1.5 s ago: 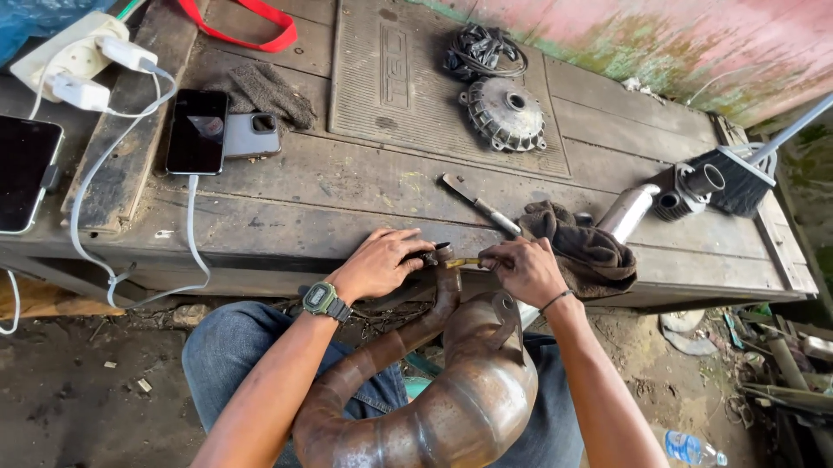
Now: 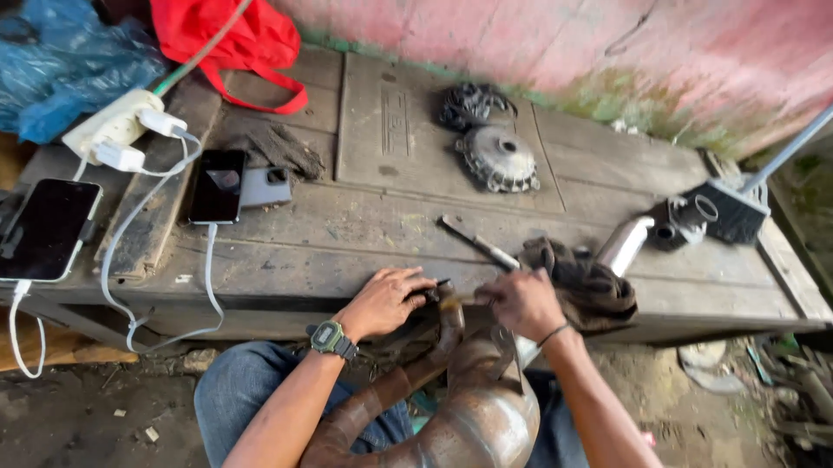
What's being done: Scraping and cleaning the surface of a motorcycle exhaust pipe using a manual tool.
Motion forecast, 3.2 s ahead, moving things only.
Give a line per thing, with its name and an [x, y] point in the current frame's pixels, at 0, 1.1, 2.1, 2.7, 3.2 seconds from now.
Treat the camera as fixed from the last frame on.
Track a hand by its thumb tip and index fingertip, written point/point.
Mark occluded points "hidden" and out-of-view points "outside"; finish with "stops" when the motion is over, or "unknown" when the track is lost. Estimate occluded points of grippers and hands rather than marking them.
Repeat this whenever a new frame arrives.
rusty motorcycle exhaust pipe: [475, 416] [470, 435] [468, 441] [483, 391] [488, 367]
small yellow wire brush: [476, 299] [472, 299] [474, 305] [556, 318] [516, 301]
left hand: [426, 297]/[433, 287] [426, 297]/[437, 287] [428, 297]/[438, 286] [447, 312]/[440, 282] [470, 285]/[452, 268]
right hand: [483, 299]/[483, 296] [484, 306]/[478, 296] [486, 307]/[483, 298] [563, 322]/[559, 321] [513, 306]/[514, 303]

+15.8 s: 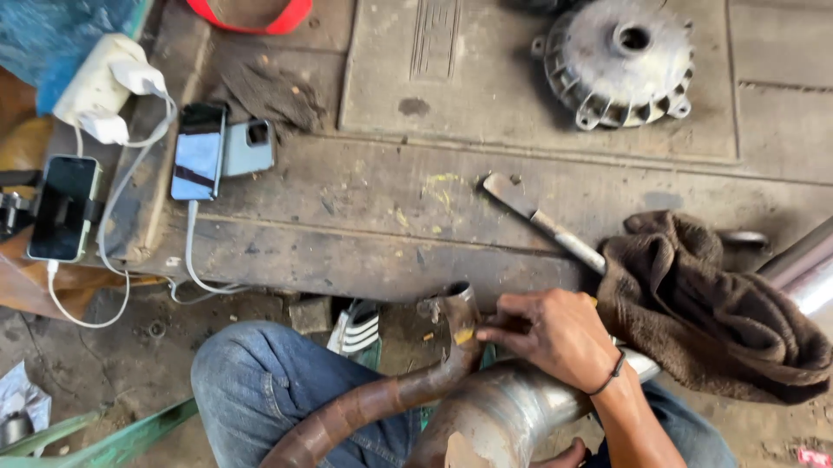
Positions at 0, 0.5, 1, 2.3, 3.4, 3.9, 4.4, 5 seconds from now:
rusty motorcycle exhaust pipe: hidden hidden hidden [410, 432] outside outside outside outside
small yellow wire brush: [501, 325] [507, 319] [503, 338] [510, 311] [511, 303] [511, 292] [474, 333] [502, 277]
right hand: [481, 336]/[514, 330] [479, 338]/[509, 324] [478, 346]/[507, 330] [486, 326]/[514, 311] [488, 307]/[504, 303] [487, 306]/[502, 297] [467, 334]/[492, 341] [498, 292]/[506, 295]

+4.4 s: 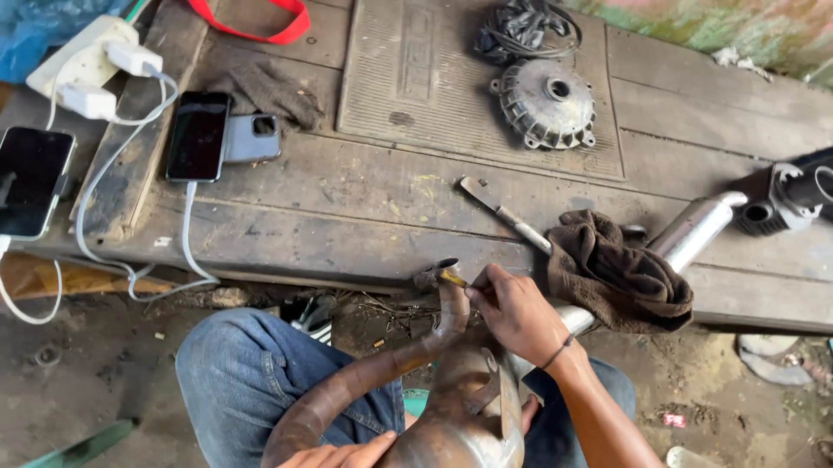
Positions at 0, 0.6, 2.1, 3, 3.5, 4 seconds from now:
rusty motorcycle exhaust pipe: [458, 423] [447, 434] [453, 434] [457, 446] [459, 452] [458, 462]
small yellow wire brush: [471, 289] [490, 244] stops
metal scraper knife: [505, 214] [505, 214] [486, 299] [490, 284] [489, 288] [497, 300]
left hand: outside/[390, 421] [382, 460]/[385, 428] outside/[385, 425] outside/[386, 428] outside/[391, 428] outside/[391, 429]
right hand: [468, 287]/[487, 291] [489, 254]/[494, 257] [530, 336]/[501, 291] [538, 306]/[511, 284] [523, 320]/[519, 301] [537, 323]/[522, 290]

